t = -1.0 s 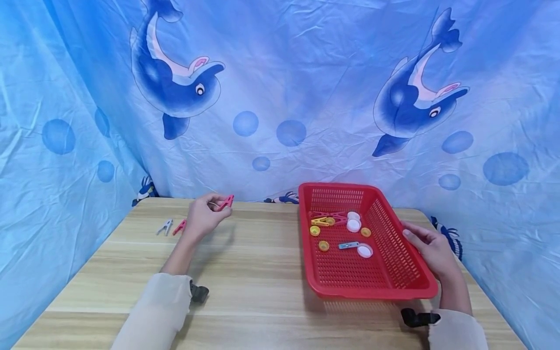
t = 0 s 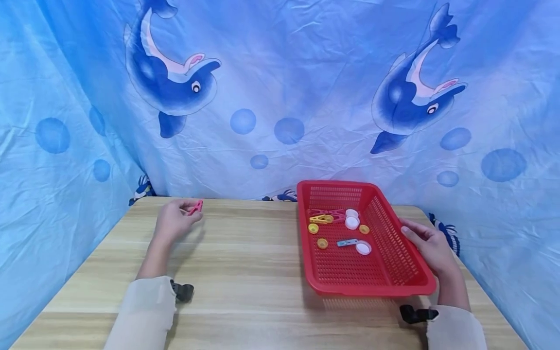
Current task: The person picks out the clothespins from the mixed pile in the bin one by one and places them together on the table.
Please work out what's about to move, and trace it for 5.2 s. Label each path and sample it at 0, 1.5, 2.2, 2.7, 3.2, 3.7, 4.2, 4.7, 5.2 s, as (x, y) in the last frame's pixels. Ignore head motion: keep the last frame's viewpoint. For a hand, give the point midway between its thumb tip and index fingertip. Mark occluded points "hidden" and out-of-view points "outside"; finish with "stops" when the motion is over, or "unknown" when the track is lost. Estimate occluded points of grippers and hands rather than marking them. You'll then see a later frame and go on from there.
pinkish-red clothespin: (195, 208) (196, 226) stops
left hand: (192, 210) (191, 232) (189, 231) (185, 219) (202, 206) (241, 196) (290, 201) (323, 227) (334, 242)

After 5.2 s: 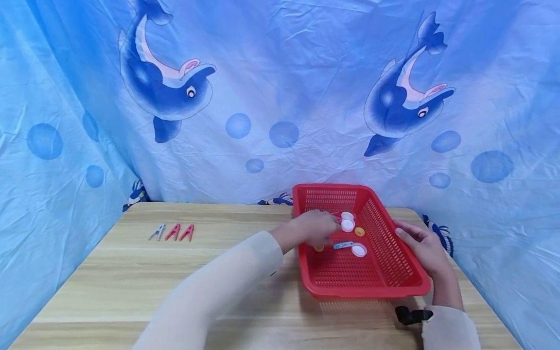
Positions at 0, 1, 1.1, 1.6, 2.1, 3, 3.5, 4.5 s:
light blue clothespin: (343, 245) (343, 245) (344, 246) (341, 254) (338, 252) (338, 251) (336, 246) (345, 223)
left hand: (330, 244) (333, 252) (336, 253) (336, 255) (335, 253) (336, 258) (335, 256) (343, 230)

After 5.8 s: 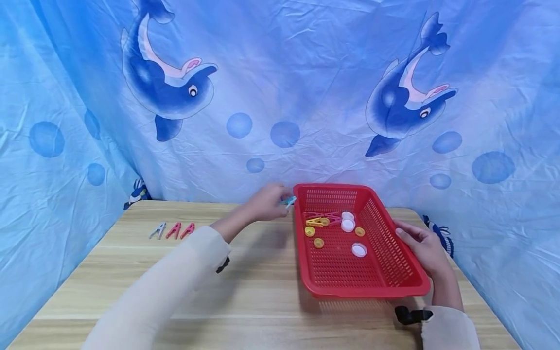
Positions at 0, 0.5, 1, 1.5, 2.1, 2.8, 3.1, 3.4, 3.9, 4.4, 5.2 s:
light blue clothespin: (290, 201) (258, 210) (224, 217) (208, 225) (207, 228) stops
left hand: (285, 207) (254, 214) (221, 220) (204, 229) (203, 229) (204, 231) (203, 230) (211, 221) (237, 211) (267, 205) (320, 206)

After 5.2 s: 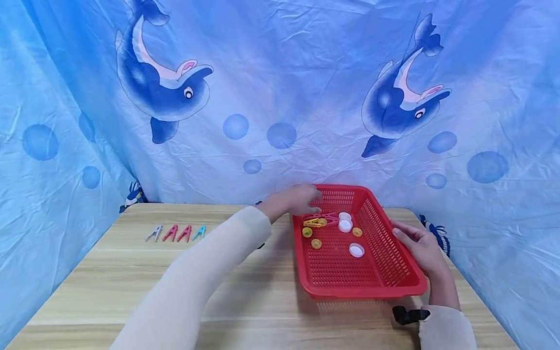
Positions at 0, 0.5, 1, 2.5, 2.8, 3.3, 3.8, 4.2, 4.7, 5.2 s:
left hand: (317, 207) (323, 216) (328, 222) (330, 248) (332, 256) (328, 254) (326, 242) (318, 244) (322, 243) (324, 240)

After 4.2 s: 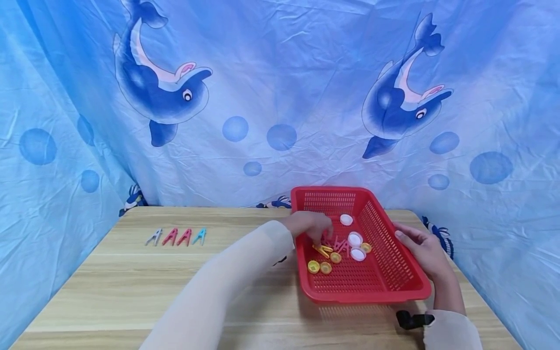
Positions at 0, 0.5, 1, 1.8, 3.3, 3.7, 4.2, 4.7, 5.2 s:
pink clothespin: (328, 237) (330, 238) (331, 237) (333, 235) (337, 222) (336, 220) (324, 215) (304, 213) (265, 217)
left hand: (320, 247) (324, 246) (325, 243) (330, 242) (337, 226) (334, 224) (321, 220) (299, 217) (260, 222)

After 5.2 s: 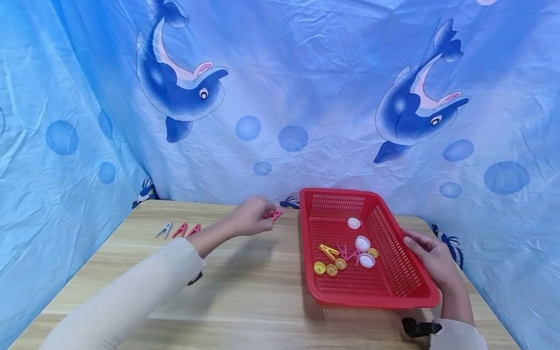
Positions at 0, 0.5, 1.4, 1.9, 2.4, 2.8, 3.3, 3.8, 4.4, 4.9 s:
pink clothespin: (275, 216) (237, 236) (189, 248) (159, 251) (147, 251) (152, 248) (153, 247) (152, 249) hidden hidden
left hand: (269, 221) (231, 239) (183, 253) (153, 256) (140, 256) (144, 253) (147, 252) (162, 233) (219, 220) (254, 223)

